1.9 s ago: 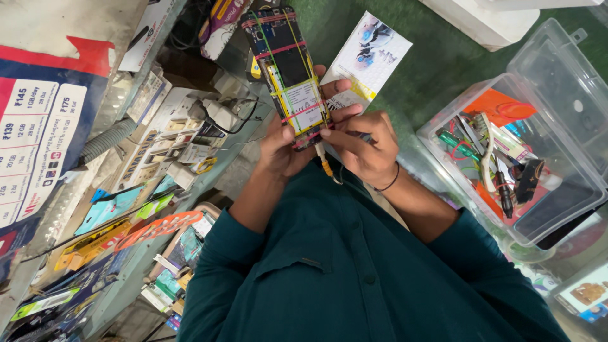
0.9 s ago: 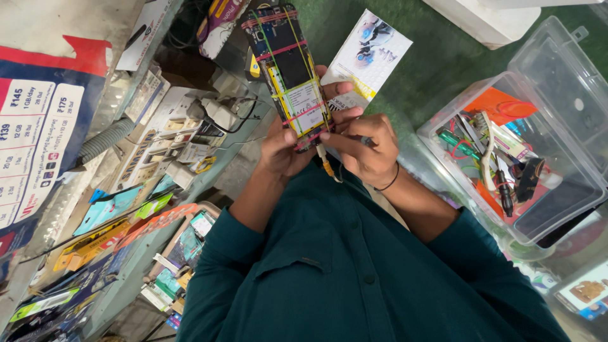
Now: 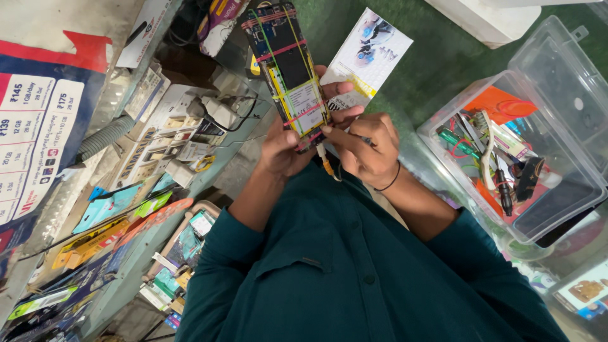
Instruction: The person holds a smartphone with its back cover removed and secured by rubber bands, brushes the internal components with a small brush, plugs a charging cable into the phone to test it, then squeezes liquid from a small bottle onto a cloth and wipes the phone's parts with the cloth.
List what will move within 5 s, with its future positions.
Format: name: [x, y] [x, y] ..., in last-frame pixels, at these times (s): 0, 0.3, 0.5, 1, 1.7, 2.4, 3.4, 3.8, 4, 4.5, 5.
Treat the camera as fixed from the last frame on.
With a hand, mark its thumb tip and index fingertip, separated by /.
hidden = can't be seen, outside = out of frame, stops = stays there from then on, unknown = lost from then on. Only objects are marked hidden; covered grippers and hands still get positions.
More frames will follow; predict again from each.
smartphone wrapped in rubber bands: [288, 75] [288, 75] [287, 76] [287, 77] [334, 73] [353, 82] [342, 83] stops
left hand: [295, 134]/[321, 66] [295, 136]/[321, 67] [295, 135]/[321, 68] [295, 135]/[319, 67] [338, 129]/[299, 65] [341, 134]/[313, 68] [345, 139]/[311, 75] stops
right hand: [337, 137]/[327, 131] [335, 136]/[329, 130] [338, 138]/[328, 131] [335, 135]/[326, 130] [398, 93]/[408, 77] [386, 95]/[374, 94] [369, 97]/[364, 94] [363, 101]/[361, 99] stops

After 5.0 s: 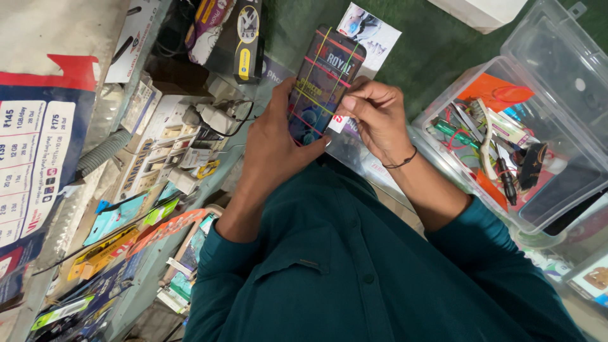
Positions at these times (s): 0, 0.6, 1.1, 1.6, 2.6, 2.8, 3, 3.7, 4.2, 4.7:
smartphone wrapped in rubber bands: [325, 85] [328, 84] [329, 85] [328, 93] [342, 85] [352, 61] [351, 62] [352, 68] stops
left hand: [329, 139]/[292, 78] [326, 137]/[289, 74] [323, 135]/[290, 71] [319, 144]/[289, 78] [332, 136]/[303, 71] [348, 119]/[314, 54] [348, 113]/[318, 46] [354, 117]/[315, 52] [349, 114]/[319, 57] [349, 118]/[316, 61]
right hand: [348, 99]/[347, 101] [353, 98]/[352, 95] [380, 79]/[383, 59] [373, 77]/[375, 62] [402, 68]/[416, 45] [409, 66]/[425, 45] [409, 64]/[420, 43] [384, 64]/[401, 51] [385, 71]/[406, 50] [380, 111]/[388, 86]

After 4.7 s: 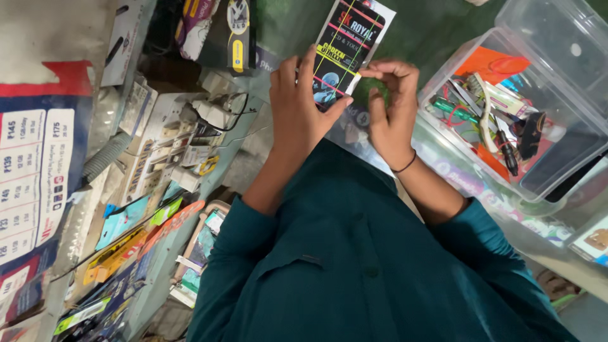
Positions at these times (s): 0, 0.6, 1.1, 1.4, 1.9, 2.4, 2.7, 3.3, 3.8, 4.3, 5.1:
white charging cable with orange tape: hidden [308, 114] [302, 126] stops
small thin dark hand tool: hidden hidden hidden hidden [397, 241] [403, 228] [391, 209] hidden hidden hidden hidden
small squeeze bottle with yellow nozzle: hidden hidden hidden hidden hidden hidden hidden hidden hidden [377, 242] [364, 182]
left hand: [348, 102]/[312, 47] [337, 127]/[302, 69] [327, 136]/[298, 86] [304, 137]/[304, 137] [414, 193]/[402, 192] [424, 184]/[414, 181] [417, 180]/[408, 178] [413, 174]/[398, 170] [413, 177]/[407, 167] [368, 242]/[405, 229] [374, 180]/[374, 155]
right hand: [378, 93]/[385, 67] [376, 97]/[377, 77] [363, 114]/[367, 104] [371, 203]/[374, 198] [395, 247]/[398, 244] [405, 235]/[408, 233] [394, 217]/[395, 215] [374, 141]/[381, 142] [365, 166]/[368, 171] [383, 261]/[385, 256] [373, 191]/[376, 186]

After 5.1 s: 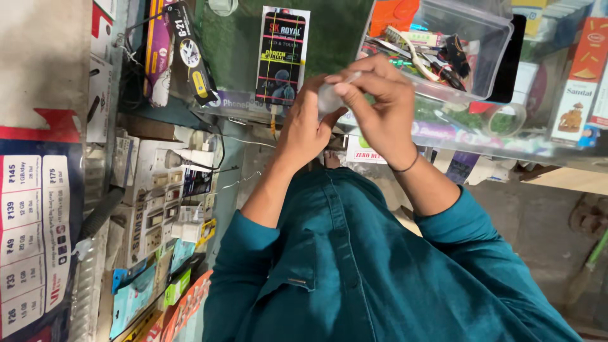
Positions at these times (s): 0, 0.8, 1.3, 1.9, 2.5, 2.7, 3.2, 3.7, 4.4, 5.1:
small squeeze bottle with yellow nozzle: [329, 98] [324, 108] [310, 106] [289, 95] [284, 109] [282, 115] [285, 108] [276, 115] [317, 117] [334, 120]
small clear nozzle cap: [352, 77] [363, 83] [345, 77] [310, 46] [304, 36] [315, 52] hidden hidden [330, 81] [330, 81]
left hand: [340, 107]/[328, 79] [333, 119]/[322, 89] [324, 108]/[309, 85] [288, 83]/[286, 67] [280, 93]/[280, 87] [273, 94]/[272, 81] [274, 83]/[276, 75] [262, 91]/[267, 83] [307, 95]/[301, 90] [316, 100]/[318, 92]
right hand: [334, 86]/[333, 78] [348, 93]/[347, 85] [323, 88]/[327, 86] [287, 69]/[293, 57] [271, 25]/[285, 27] [299, 46]/[310, 40] [324, 84]/[326, 81] [320, 94]/[321, 77] [308, 129]/[317, 104] [345, 153]/[353, 129]

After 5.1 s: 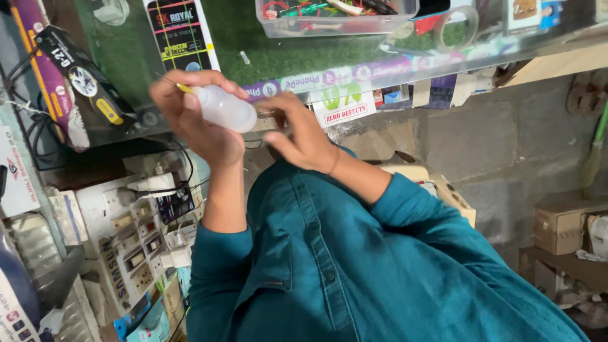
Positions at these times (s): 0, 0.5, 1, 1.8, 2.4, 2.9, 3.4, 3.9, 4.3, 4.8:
small squeeze bottle with yellow nozzle: [224, 108] [251, 88] [243, 64] [225, 61] [213, 57] [198, 65] [227, 87] [230, 135] [204, 116] [185, 73]
beige cloth: hidden hidden hidden hidden hidden hidden [409, 119] [309, 97] [277, 73] [260, 62]
left hand: [186, 95]/[194, 83] [221, 76]/[217, 71] [210, 54]/[207, 50] [169, 43]/[174, 36] [160, 46]/[165, 42] [145, 54]/[156, 45] [184, 77]/[205, 64] [230, 116]/[232, 103] [227, 102]/[213, 88] [196, 95]/[175, 50]
right hand: [269, 136]/[269, 106] [390, 46]/[391, 46] [416, 25]/[419, 22] [449, 82]/[455, 76] [392, 43]/[404, 31] outside [431, 125]/[419, 112] [318, 100]/[318, 91] [287, 74]/[281, 57] [269, 58]/[258, 49]

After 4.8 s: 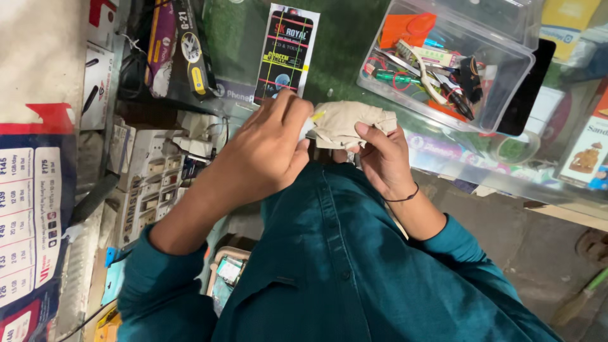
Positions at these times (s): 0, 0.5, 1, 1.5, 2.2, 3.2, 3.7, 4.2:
small squeeze bottle with yellow nozzle: [304, 129] [292, 113] [266, 115] [249, 121] [230, 119] [180, 87] [175, 78] [171, 65]
beige cloth: [351, 124] [350, 105] [332, 112] [315, 116] [291, 141] [230, 114] stops
left hand: [302, 146]/[307, 113] [315, 122]/[307, 85] [288, 114]/[278, 95] [278, 124]/[268, 98] [256, 143]/[250, 118] [218, 87]/[186, 68] [208, 79]/[171, 42] [205, 74]/[163, 26]
right hand: [361, 127]/[355, 113] [372, 103]/[352, 96] [354, 116]/[347, 95] [354, 159]/[337, 110] [314, 126]/[304, 110] [201, 63]/[201, 56] [157, 56]/[162, 39] [163, 72]/[164, 46]

